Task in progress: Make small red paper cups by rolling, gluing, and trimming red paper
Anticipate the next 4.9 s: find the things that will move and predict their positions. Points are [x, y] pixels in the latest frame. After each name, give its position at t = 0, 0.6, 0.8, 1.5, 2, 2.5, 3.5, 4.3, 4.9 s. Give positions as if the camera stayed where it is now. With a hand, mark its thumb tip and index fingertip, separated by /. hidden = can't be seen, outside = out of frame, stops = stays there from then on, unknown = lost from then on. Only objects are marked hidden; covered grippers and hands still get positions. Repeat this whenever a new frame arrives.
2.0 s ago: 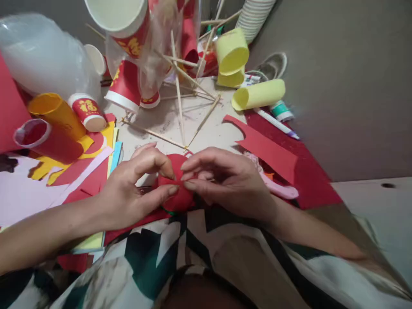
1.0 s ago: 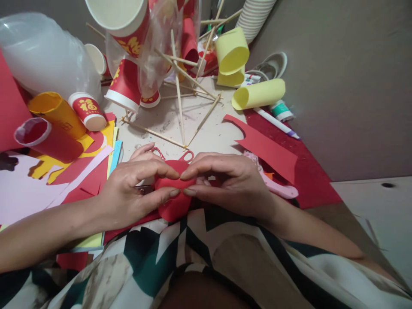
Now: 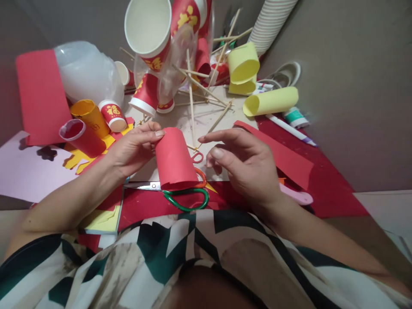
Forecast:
red paper tube: [175, 160] [179, 178] [178, 161] [180, 138] [190, 139] [204, 145] [176, 183] [186, 180] [185, 179]
left hand: [170, 134]/[157, 134] [187, 164]/[172, 157] [174, 138]/[161, 134] [166, 137]/[153, 125] [148, 124]/[149, 117] [143, 125]/[145, 119] [184, 179]/[195, 151] [182, 182]/[179, 177] [185, 183]/[183, 176]
right hand: [207, 150]/[206, 141] [196, 169]/[194, 143] [203, 156]/[201, 127] [211, 145]/[220, 138] [216, 141]/[224, 144] [215, 141]/[221, 147] [192, 179]/[192, 175] [192, 179]/[188, 169] [193, 178]/[189, 175]

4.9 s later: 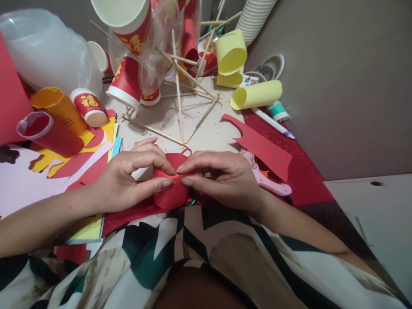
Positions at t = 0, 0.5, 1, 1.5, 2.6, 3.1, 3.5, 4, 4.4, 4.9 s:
red paper tube: [171, 182] [171, 182] [170, 183] [170, 182] [168, 184] [167, 183] [168, 186] [174, 190] [174, 194] [173, 187]
left hand: [172, 185]/[170, 179] [175, 187]/[173, 178] [177, 186]/[172, 179] [173, 183]/[169, 180] [178, 187]/[166, 188] [178, 189]/[176, 179] [176, 188]/[171, 183] [179, 188]/[175, 180] [175, 186]/[168, 188] [174, 184]/[171, 187]
right hand: [180, 180]/[176, 177] [180, 181]/[177, 178] [179, 182]/[178, 179] [178, 181]/[178, 179] [180, 182]/[180, 183] [183, 183]/[182, 186] [185, 182]/[187, 188] [184, 182]/[186, 186] [184, 182]/[191, 187] [183, 183]/[183, 183]

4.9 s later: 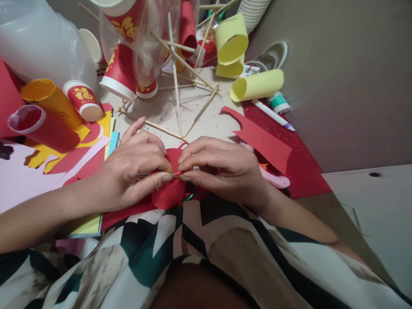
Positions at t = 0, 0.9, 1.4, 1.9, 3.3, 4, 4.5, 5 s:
left hand: [170, 177]/[168, 180] [173, 186]/[174, 169] [168, 181]/[168, 172] [172, 182]/[169, 179] [167, 184]/[171, 166] [171, 182]/[171, 174] [171, 180]/[169, 174] [175, 184]/[172, 180]
right hand: [179, 176]/[179, 176] [180, 177]/[187, 183] [183, 178]/[190, 181] [177, 182]/[185, 183] [186, 174]/[185, 180] [180, 175]/[180, 178] [181, 174]/[182, 178] [177, 179]/[178, 183]

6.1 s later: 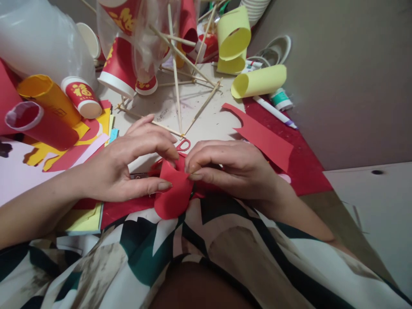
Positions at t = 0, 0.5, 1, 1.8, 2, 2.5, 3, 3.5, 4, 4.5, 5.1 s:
red paper tube: [174, 186] [172, 192] [169, 179] [170, 175] [169, 173] [169, 177] [170, 183] [166, 162] [165, 160] [167, 161] [158, 169]
left hand: [169, 187]/[175, 167] [168, 189]/[175, 174] [171, 182]/[176, 168] [176, 178]/[172, 172] [176, 177]/[172, 173] [177, 182]/[175, 174] [171, 184]/[174, 170] [172, 169]/[173, 157] [171, 164]/[170, 162] [164, 167]/[178, 132] [166, 168]/[178, 141]
right hand: [188, 175]/[191, 180] [189, 182]/[190, 182] [183, 171]/[183, 174] [181, 173]/[182, 176] [183, 171]/[184, 177] [182, 172]/[184, 179] [186, 169]/[190, 177] [180, 162]/[182, 163] [176, 162]/[178, 164] [182, 158]/[185, 164] [174, 165]/[171, 163]

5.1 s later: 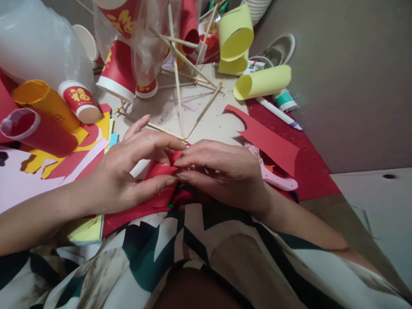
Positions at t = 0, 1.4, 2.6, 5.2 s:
red paper tube: [161, 180] [165, 182] [167, 175] [172, 157]
left hand: [170, 178]/[183, 152] [172, 183]/[168, 175] [171, 179]/[166, 178] [180, 200]/[175, 100]
right hand: [178, 175]/[175, 173] [179, 179]/[183, 182] [179, 184]/[179, 181] [174, 156]/[170, 165]

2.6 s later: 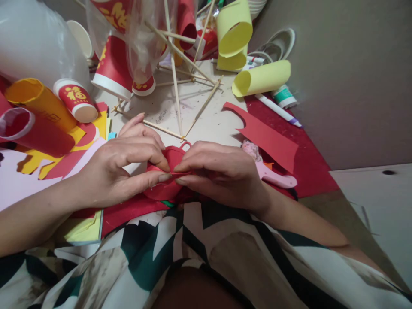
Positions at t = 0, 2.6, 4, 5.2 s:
red paper tube: [165, 174] [170, 156] [185, 148] [198, 110]
left hand: [168, 178]/[164, 177] [178, 199]/[172, 97] [193, 187]/[192, 109] [247, 150]/[212, 118]
right hand: [177, 184]/[177, 180] [172, 155]/[168, 164] [199, 119]/[175, 128] [214, 109]/[191, 104]

